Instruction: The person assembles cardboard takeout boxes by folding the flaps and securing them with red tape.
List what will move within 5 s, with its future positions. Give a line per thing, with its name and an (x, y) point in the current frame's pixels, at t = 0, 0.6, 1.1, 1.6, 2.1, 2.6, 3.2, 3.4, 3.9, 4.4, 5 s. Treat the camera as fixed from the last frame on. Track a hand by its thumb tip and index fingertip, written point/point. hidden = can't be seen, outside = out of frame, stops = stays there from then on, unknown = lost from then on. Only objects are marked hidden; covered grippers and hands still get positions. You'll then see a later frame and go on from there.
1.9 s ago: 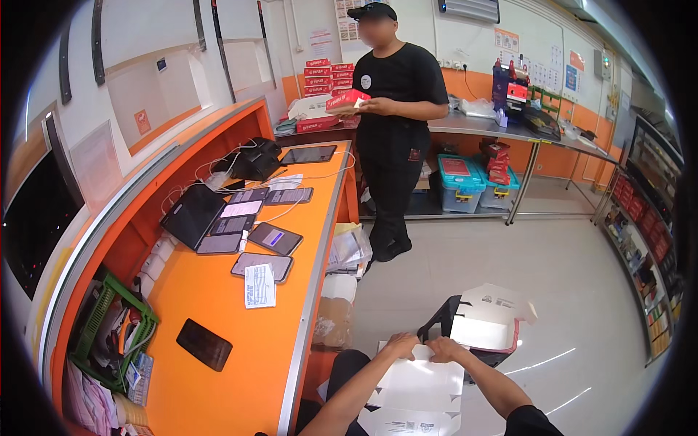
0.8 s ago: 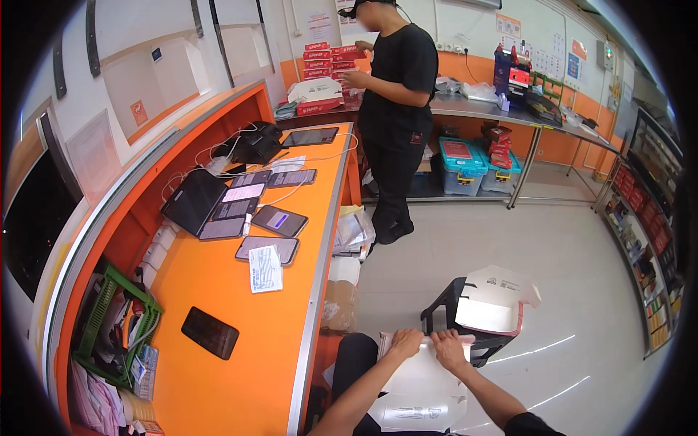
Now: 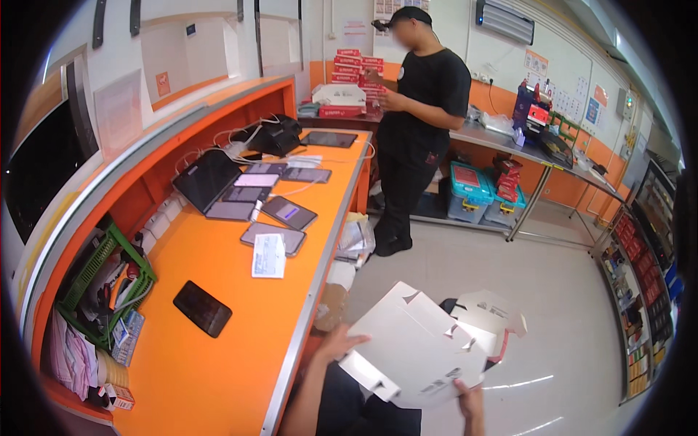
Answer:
white and red cardboard takeout box: (414, 347) (417, 361) (407, 342) (421, 345) (412, 346) (400, 348) (422, 366) (414, 363) (410, 363) (404, 379) (404, 379)
left hand: (370, 339)/(368, 330) (417, 413)/(414, 420) (221, 426)/outside (225, 405)/outside (204, 423)/outside outside (383, 362)/(426, 363) (397, 344)/(371, 329) (376, 382)/(376, 377) (373, 394)/(375, 390) (375, 392)/(375, 388)
right hand: (456, 383)/(466, 366) (425, 330)/(418, 318) (418, 325)/(405, 315) (418, 328)/(404, 315) (417, 329)/(404, 315) (415, 329)/(402, 316) (419, 319)/(411, 308) (423, 322)/(414, 312) (415, 320)/(410, 314) (416, 343)/(410, 338) (414, 344)/(408, 338)

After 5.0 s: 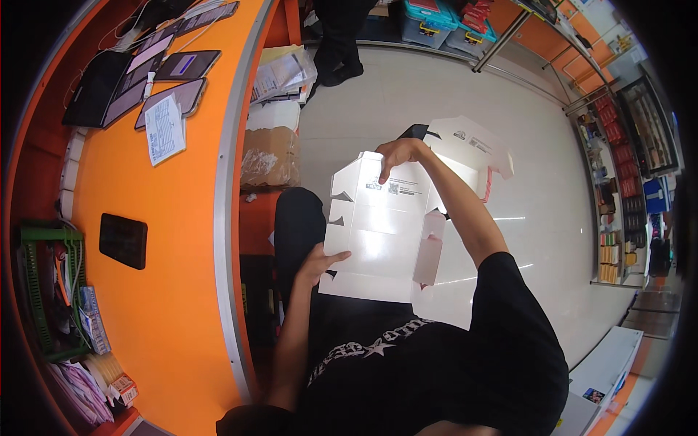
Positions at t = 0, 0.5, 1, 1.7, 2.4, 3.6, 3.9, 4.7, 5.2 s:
white and red cardboard takeout box: (380, 231) (380, 229) (383, 245) (383, 263) (384, 236) (385, 224) (359, 217) (342, 243) (347, 238)
left hand: (350, 253)/(349, 246) (395, 257)/(393, 233) (394, 263)/(388, 241) (384, 274)/(380, 260) (356, 237)/(337, 217) (364, 237)/(346, 224) (336, 241)/(310, 229) (344, 295)/(337, 296) (302, 199)/(276, 197)
right hand: (384, 186)/(375, 177) (382, 187)/(373, 175) (375, 198)/(371, 185) (356, 282)/(361, 264) (378, 188)/(381, 165) (417, 246)/(427, 236) (406, 232)/(412, 221) (386, 216)/(396, 196) (390, 264)/(397, 253)

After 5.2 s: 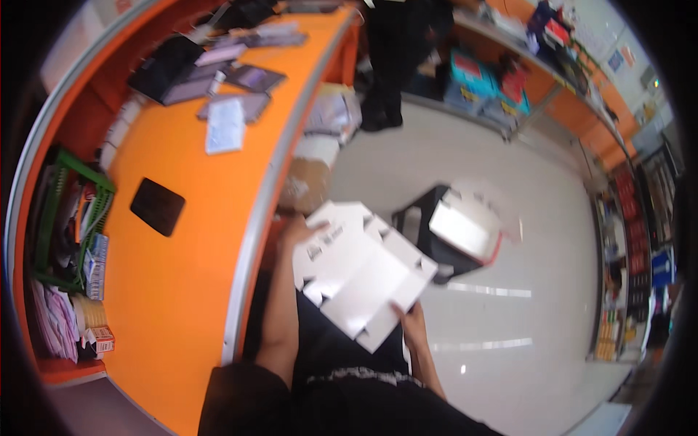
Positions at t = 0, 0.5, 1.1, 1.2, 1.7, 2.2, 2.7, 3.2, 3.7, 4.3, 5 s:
white and red cardboard takeout box: (360, 272) (390, 265) (377, 268) (372, 272) (356, 279) (372, 283) (375, 281) (369, 265) (371, 259) (346, 248) (344, 252)
left hand: (328, 226)/(305, 219) (357, 271)/(354, 269) (347, 284)/(338, 277) (326, 273)/(315, 266) (373, 264)/(360, 245) (402, 252)/(389, 243) (404, 235)/(386, 233) (395, 226)/(396, 224) (393, 220)/(392, 227) (389, 257)/(391, 260) (374, 269)/(372, 270)
right hand: (394, 305)/(402, 297) (407, 277)/(421, 265) (402, 284)/(418, 266) (405, 288)/(418, 272) (412, 295)/(422, 273) (407, 283)/(412, 258) (400, 296)/(416, 269) (412, 263)/(411, 246) (403, 267)/(402, 242) (395, 283)/(393, 270) (370, 290)/(374, 289)

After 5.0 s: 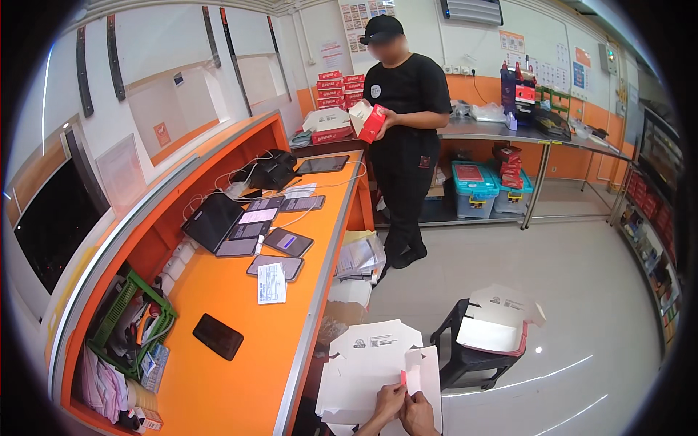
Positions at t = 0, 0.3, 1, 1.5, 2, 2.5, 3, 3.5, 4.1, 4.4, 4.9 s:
white and red cardboard takeout box: (377, 376) (376, 373) (380, 377) (374, 381) (372, 380) (371, 389) (372, 390) (445, 332) (490, 320) (492, 323) (495, 328)
white and red cardboard takeout box: hidden hidden hidden hidden hidden (425, 361) (425, 361) (425, 361) (383, 391) stops
left hand: (406, 385)/(405, 387) (403, 381)/(405, 384) (406, 390)/(407, 391) (412, 393)/(408, 392) (413, 391)/(410, 392) (414, 399)/(410, 395) (419, 395)/(418, 385) (420, 376)/(421, 358) (350, 382)/(323, 362) (351, 382)/(324, 363) (350, 384)/(318, 365)
right hand: (404, 403)/(407, 402) (408, 397)/(410, 392) (426, 376)/(428, 375) (414, 371)/(414, 365) (412, 371)/(414, 369) (408, 384)/(409, 385) (412, 383)/(414, 384) (485, 347)/(484, 339) (514, 325)/(518, 324) (518, 330)/(522, 325) (518, 336)/(527, 327)

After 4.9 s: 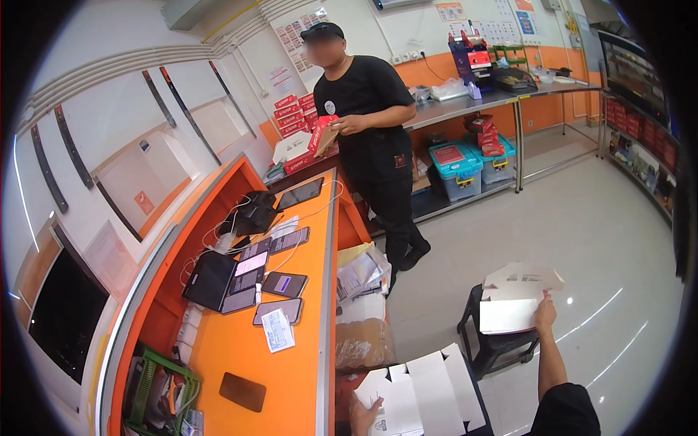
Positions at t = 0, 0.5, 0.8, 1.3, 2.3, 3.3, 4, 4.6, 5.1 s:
white and red cardboard takeout box: (420, 397) (419, 396) (420, 392) (421, 396) (420, 390) (422, 377) (419, 379) (422, 385) (420, 386)
left hand: (384, 401)/(349, 391) (385, 401)/(348, 390) (382, 394)/(354, 382) (370, 393)/(356, 384) (449, 368)/(447, 367) (445, 370)/(452, 367) (446, 373)/(450, 370) (455, 378)/(458, 379) (451, 378)/(454, 379)
right hand: (541, 303)/(548, 292) (537, 310)/(548, 294) (475, 386)/(489, 370) (461, 392)/(476, 365) (463, 398)/(458, 383) (473, 395)/(469, 384) (473, 391)/(472, 378) (457, 395)/(461, 394) (454, 395)/(456, 392)

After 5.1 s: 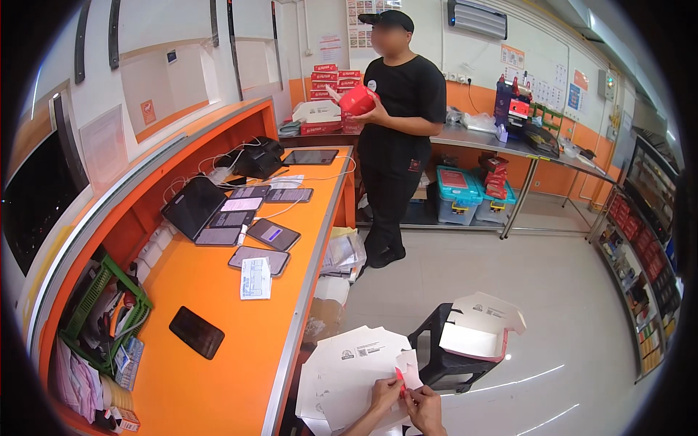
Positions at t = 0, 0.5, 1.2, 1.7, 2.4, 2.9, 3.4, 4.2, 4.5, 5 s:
right hand: (406, 397)/(407, 395) (404, 398)/(407, 397) (409, 399)/(410, 400) (414, 396)/(415, 394) (407, 395)/(411, 391) (422, 390)/(423, 393) (415, 397)/(414, 392) stops

